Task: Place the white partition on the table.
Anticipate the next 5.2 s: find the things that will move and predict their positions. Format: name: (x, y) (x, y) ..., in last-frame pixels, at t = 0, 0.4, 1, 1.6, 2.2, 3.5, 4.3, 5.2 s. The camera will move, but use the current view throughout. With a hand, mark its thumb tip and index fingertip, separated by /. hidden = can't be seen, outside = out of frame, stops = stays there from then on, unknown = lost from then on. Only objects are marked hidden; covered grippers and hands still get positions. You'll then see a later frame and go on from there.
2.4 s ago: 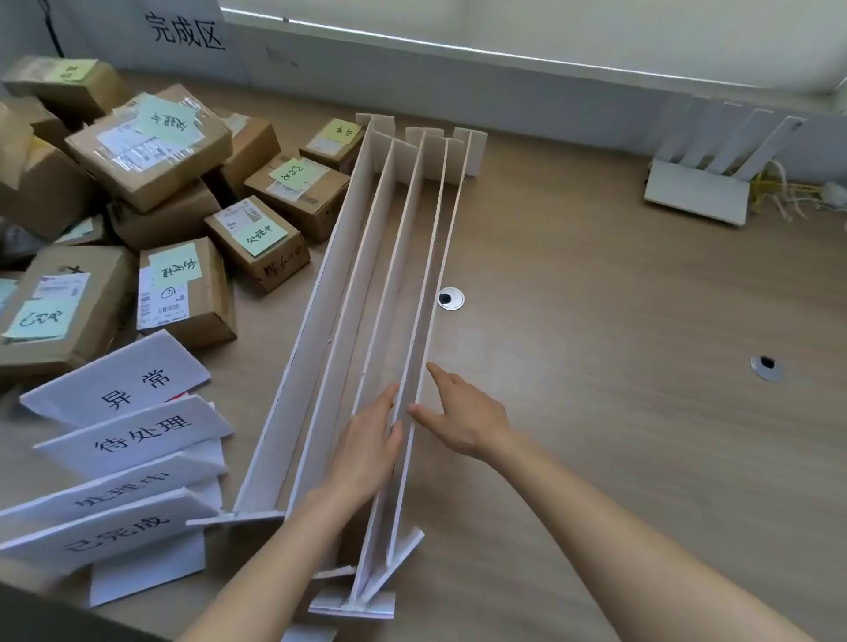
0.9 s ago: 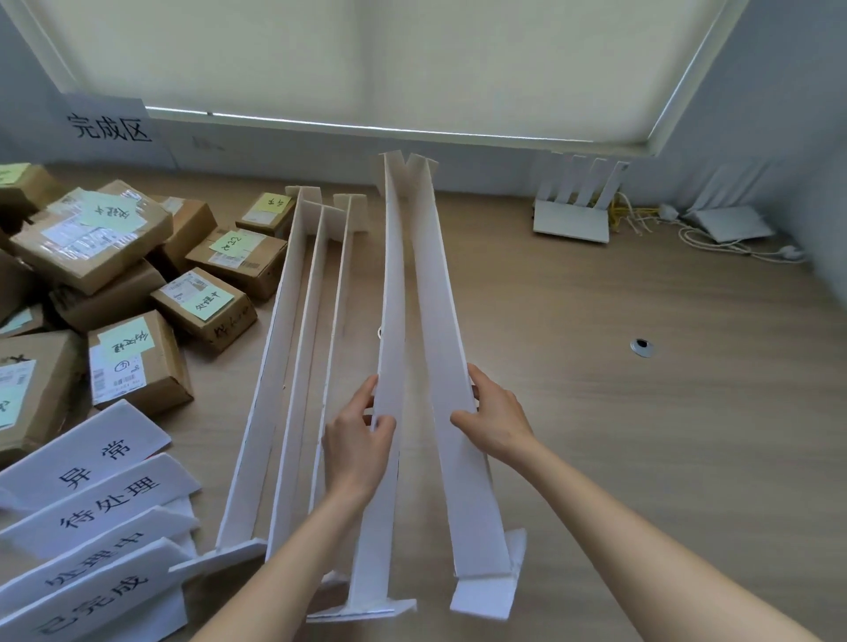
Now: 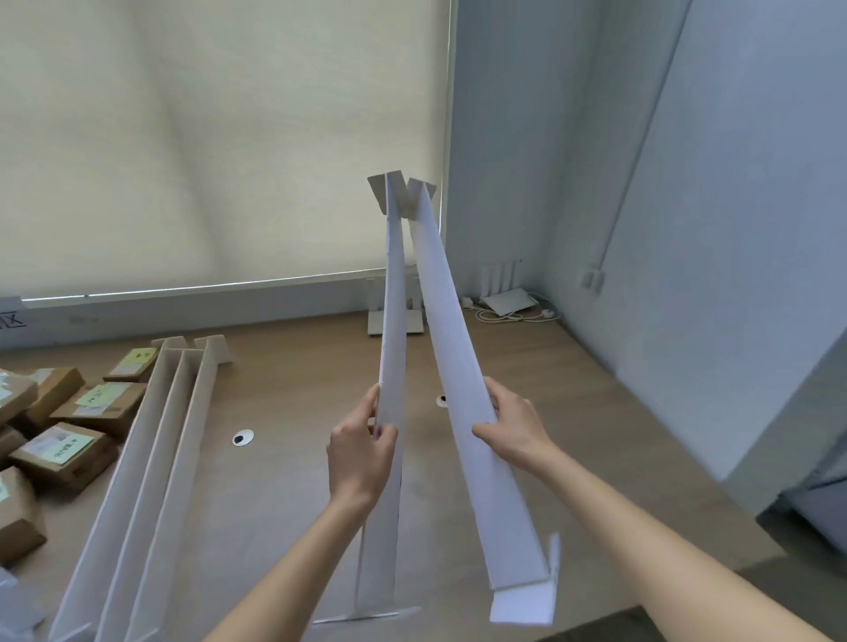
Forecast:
white partition strip: (462, 377) (604, 385) (630, 357) (630, 366) (655, 403) (657, 409) (581, 340) (581, 340)
white partition strip: (393, 375) (497, 371) (539, 364) (528, 389) (527, 439) (524, 444) (498, 337) (498, 337)
left hand: (386, 429)/(385, 381) (522, 425)/(516, 376) (564, 394)/(563, 358) (567, 416)/(560, 387) (590, 474)/(573, 447) (594, 465)/(577, 443) (595, 420)/(570, 407) (255, 404)/(188, 375)
right hand: (484, 429)/(469, 396) (629, 441)/(610, 406) (653, 395)/(638, 379) (655, 404)/(639, 390) (691, 446)/(668, 426) (686, 446)/(670, 421) (681, 408)/(667, 382) (426, 317)/(410, 266)

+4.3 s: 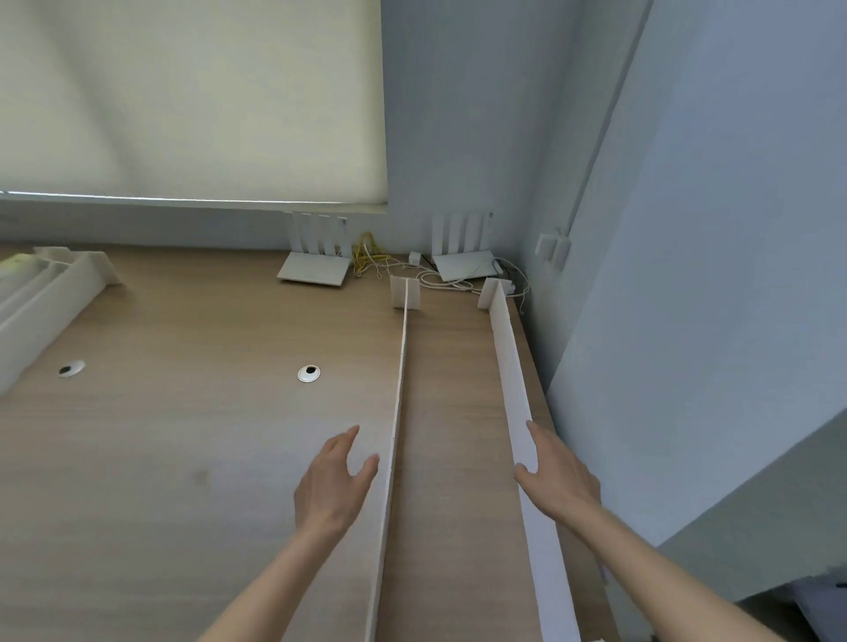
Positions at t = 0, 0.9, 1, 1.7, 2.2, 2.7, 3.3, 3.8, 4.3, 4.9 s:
white partition strip: (46, 324) (46, 324) (46, 324) (46, 324) (46, 324) (46, 324) (19, 410) (5, 393) (15, 348) (71, 399)
white partition strip: (26, 298) (26, 298) (26, 298) (26, 298) (26, 298) (26, 298) outside outside outside outside
left hand: (372, 452)/(354, 422) outside outside outside outside outside outside outside outside outside
right hand: (524, 463)/(531, 416) outside outside outside outside outside outside outside outside outside

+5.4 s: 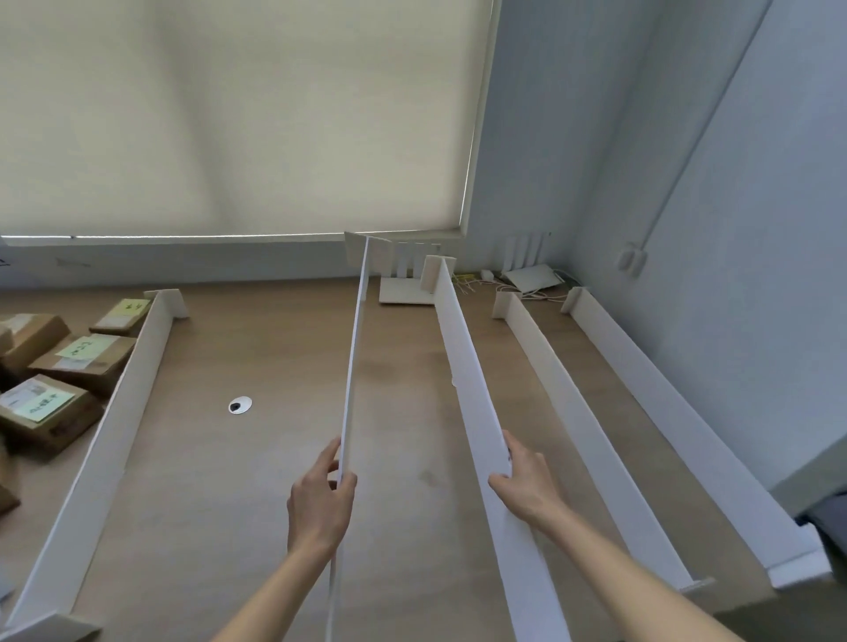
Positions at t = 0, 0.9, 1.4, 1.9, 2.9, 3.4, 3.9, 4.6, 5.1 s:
white partition strip: (486, 430) (477, 429) (477, 426) (442, 369) stops
white partition strip: (345, 424) (361, 435) (375, 428) (309, 400) stops
left hand: (347, 473)/(343, 435) (362, 483)/(354, 456) (377, 472)/(367, 448) (380, 468)/(359, 447) (14, 396)/outside outside (14, 483)/outside (85, 510)/(76, 475) (83, 507)/(82, 472)
right hand: (500, 481)/(486, 445) (496, 472)/(489, 438) (496, 469)/(490, 433) (488, 467)/(490, 434) (215, 368)/(222, 302) outside/(18, 330) (133, 453)/(146, 411) (177, 489)/(190, 452) (191, 488)/(202, 450)

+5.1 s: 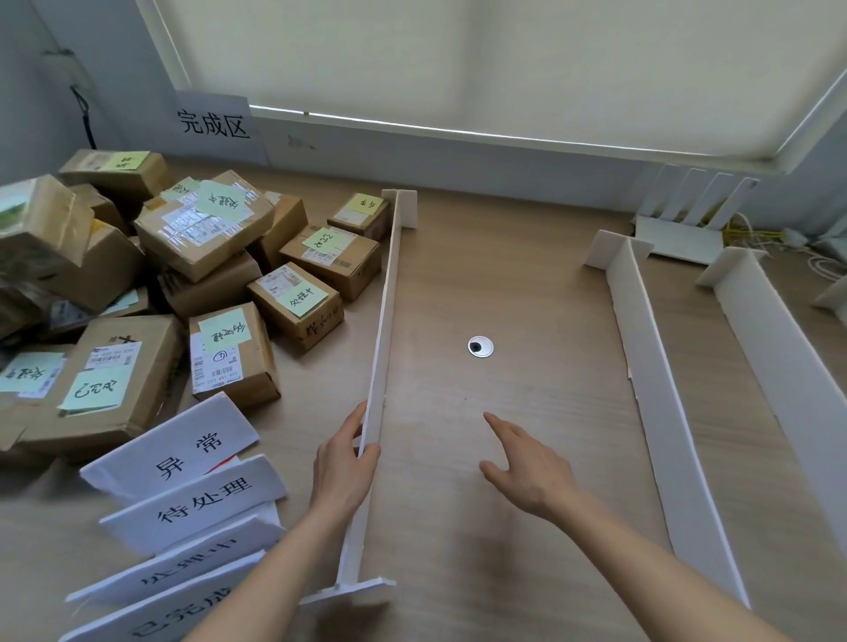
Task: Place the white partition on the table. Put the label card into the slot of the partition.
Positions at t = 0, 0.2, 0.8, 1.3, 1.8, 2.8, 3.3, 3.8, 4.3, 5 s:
white partition strip: (380, 364) (387, 369) (436, 418) (517, 455) (521, 456) (506, 462) stops
white label card 已完成: (179, 613) (179, 613) (179, 613) (179, 613) (179, 613) (179, 613) (179, 613) (179, 613) (171, 624) (178, 636)
left hand: (370, 442)/(365, 398) (377, 450)/(376, 403) (419, 530)/(425, 459) (509, 583)/(510, 511) (519, 573)/(514, 513) (538, 530)/(503, 476) (176, 603)/(126, 531) outside outside outside
right hand: (485, 458)/(487, 408) (506, 469)/(509, 415) (640, 571)/(645, 477) (761, 639)/(754, 542) (734, 615)/(733, 535) (758, 599)/(751, 510) (473, 582)/(462, 469) outside/(221, 562) outside/(230, 550) outside/(247, 554)

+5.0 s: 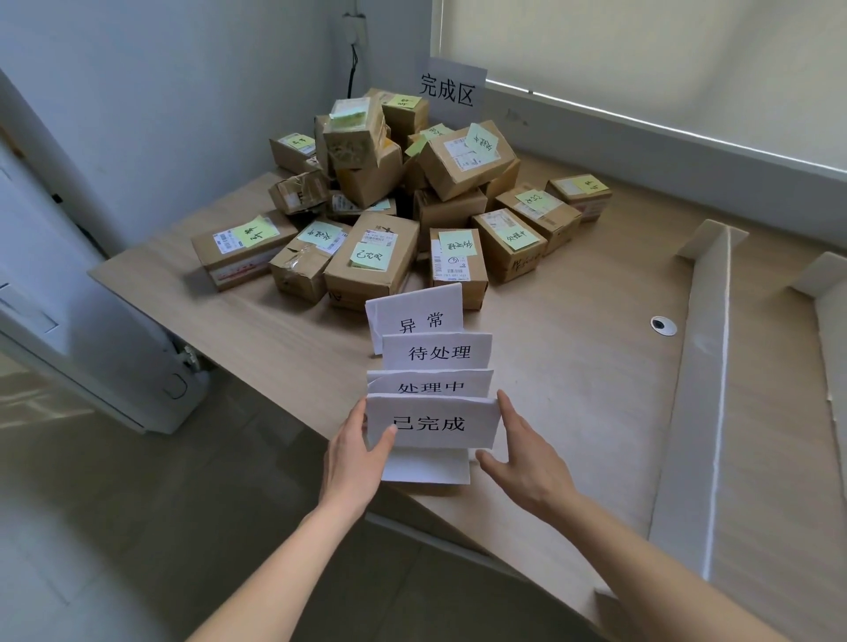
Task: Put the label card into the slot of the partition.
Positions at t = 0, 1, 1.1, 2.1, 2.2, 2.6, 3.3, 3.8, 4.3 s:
white label card 已完成: (431, 424) outside hidden hidden hidden hidden outside outside outside
left hand: (394, 426)/(374, 398) outside unknown

